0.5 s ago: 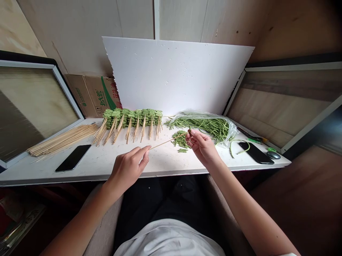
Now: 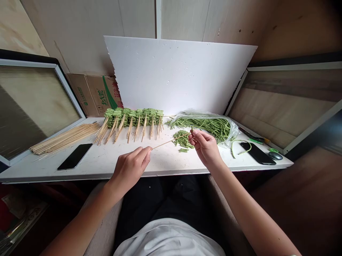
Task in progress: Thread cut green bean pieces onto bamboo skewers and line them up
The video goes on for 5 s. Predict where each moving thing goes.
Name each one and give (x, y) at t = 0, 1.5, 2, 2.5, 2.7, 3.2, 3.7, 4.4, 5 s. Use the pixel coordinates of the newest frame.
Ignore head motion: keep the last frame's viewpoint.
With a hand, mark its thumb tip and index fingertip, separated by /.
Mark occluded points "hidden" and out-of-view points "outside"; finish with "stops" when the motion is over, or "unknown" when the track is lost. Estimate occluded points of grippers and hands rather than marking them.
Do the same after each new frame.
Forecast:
bamboo skewer: (164, 144) (164, 148) (166, 144) (167, 147) (170, 145) (165, 145) (173, 149) (166, 145) (164, 145)
cut green bean piece: (192, 132) (193, 131) (197, 131) (197, 131) (200, 129) (197, 131) (183, 142) (182, 135) (174, 141)
left hand: (148, 153)/(151, 151) (148, 153)/(149, 161) (145, 151)/(149, 155) (145, 155)/(151, 161) (150, 153)/(155, 156) (139, 155)/(151, 154) (147, 160)/(154, 164) (154, 154)/(155, 154) (150, 151)/(151, 153)
right hand: (193, 131)/(191, 134) (194, 134)/(193, 133) (199, 130)/(197, 130) (197, 134)/(197, 132) (200, 131)/(198, 129) (198, 132)/(197, 131) (184, 143)/(185, 144) (185, 135)/(182, 130) (186, 150)/(184, 151)

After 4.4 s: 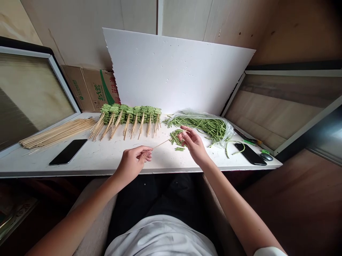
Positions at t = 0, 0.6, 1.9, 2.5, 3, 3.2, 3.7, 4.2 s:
cut green bean piece: (179, 134) (171, 139) (171, 142) stops
left hand: (150, 151)/(152, 151) (147, 149)/(148, 151) (150, 153)/(153, 159) (152, 152)/(152, 155) stops
right hand: (182, 134)/(179, 129) (183, 149)/(180, 149) (171, 144)/(171, 145) (181, 145)/(179, 145) (186, 143)/(182, 143) (186, 144)/(181, 144) (185, 145)/(181, 145) (182, 146)/(178, 146)

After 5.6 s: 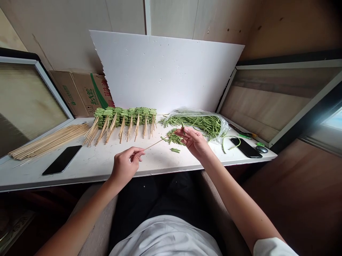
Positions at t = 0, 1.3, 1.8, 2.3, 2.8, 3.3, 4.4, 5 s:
cut green bean piece: (164, 139) (160, 142) (160, 142) (158, 142) (162, 145) (156, 138) stops
cut green bean piece: (183, 128) (177, 133) (176, 136) (174, 135) (165, 143) (159, 138) stops
cut green bean piece: hidden hidden hidden hidden hidden (174, 149) (174, 148) (179, 134)
left hand: (141, 152)/(143, 152) (134, 151)/(139, 152) (133, 153)/(139, 153) (133, 151)/(139, 152) (136, 153)/(142, 155) (135, 150)/(140, 151) stops
right hand: (184, 128)/(181, 130) (178, 134)/(178, 134) (177, 135)/(176, 136) (174, 137)/(174, 137) (166, 144)/(167, 147) (170, 144)/(168, 144) (176, 150)/(173, 149) (178, 135)/(178, 133)

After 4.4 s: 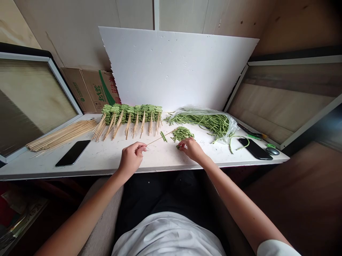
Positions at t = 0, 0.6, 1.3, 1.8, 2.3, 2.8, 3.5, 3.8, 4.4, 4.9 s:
cut green bean piece: (162, 137) (163, 136) (165, 137) (163, 136) (164, 138) (164, 138) (163, 140) (167, 141) (167, 142) (163, 138)
cut green bean piece: (164, 136) (165, 135) (167, 137) (165, 136) (166, 137) (165, 138) (165, 140) (169, 141) (169, 142) (165, 137)
cut green bean piece: (179, 146) (186, 132) (185, 129) (185, 128) (183, 130) (183, 131) (180, 136) (173, 139) (171, 142) (166, 137)
left hand: (143, 147)/(146, 147) (142, 146)/(146, 146) (141, 146)/(147, 146) (139, 146)/(146, 145) (139, 147)/(146, 146) (138, 148)/(146, 146) (135, 150)/(145, 147) (136, 151)/(147, 149) (137, 151)/(148, 149) (138, 148)/(145, 146)
right hand: (181, 148)/(179, 147) (185, 133)/(184, 131) (186, 131)/(183, 131) (186, 130)/(186, 129) (185, 131)/(182, 131) (185, 131)/(183, 134) (181, 133)/(179, 136) (174, 139)/(174, 143) (171, 141)/(169, 143) (180, 145)/(181, 147)

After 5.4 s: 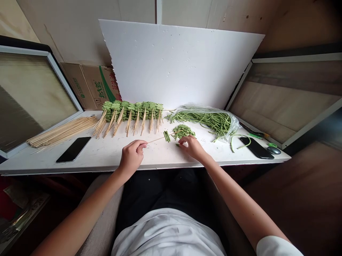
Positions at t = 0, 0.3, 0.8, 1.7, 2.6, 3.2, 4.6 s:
cut green bean piece: (180, 145) (185, 133) (185, 130) (185, 131) (185, 129) (186, 128) (181, 135)
right hand: (178, 144)/(178, 144) (182, 134)/(181, 134) (187, 130)/(185, 130) (185, 132)/(185, 131) (186, 130)/(185, 131) (187, 129)/(186, 130) (182, 133)/(182, 134)

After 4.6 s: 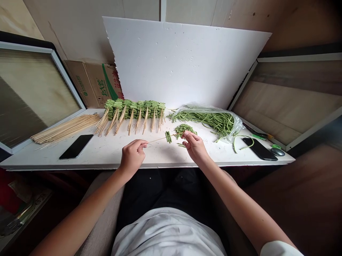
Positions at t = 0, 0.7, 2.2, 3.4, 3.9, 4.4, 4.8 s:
cut green bean piece: (184, 134) (183, 136) (173, 136) (173, 134) stops
cut green bean piece: hidden (181, 145) (182, 146) (189, 129) (186, 131) stops
right hand: (184, 132)/(184, 134) (184, 134)/(183, 134) (183, 146)/(182, 146) (189, 131)/(188, 131) (186, 131)/(184, 131) stops

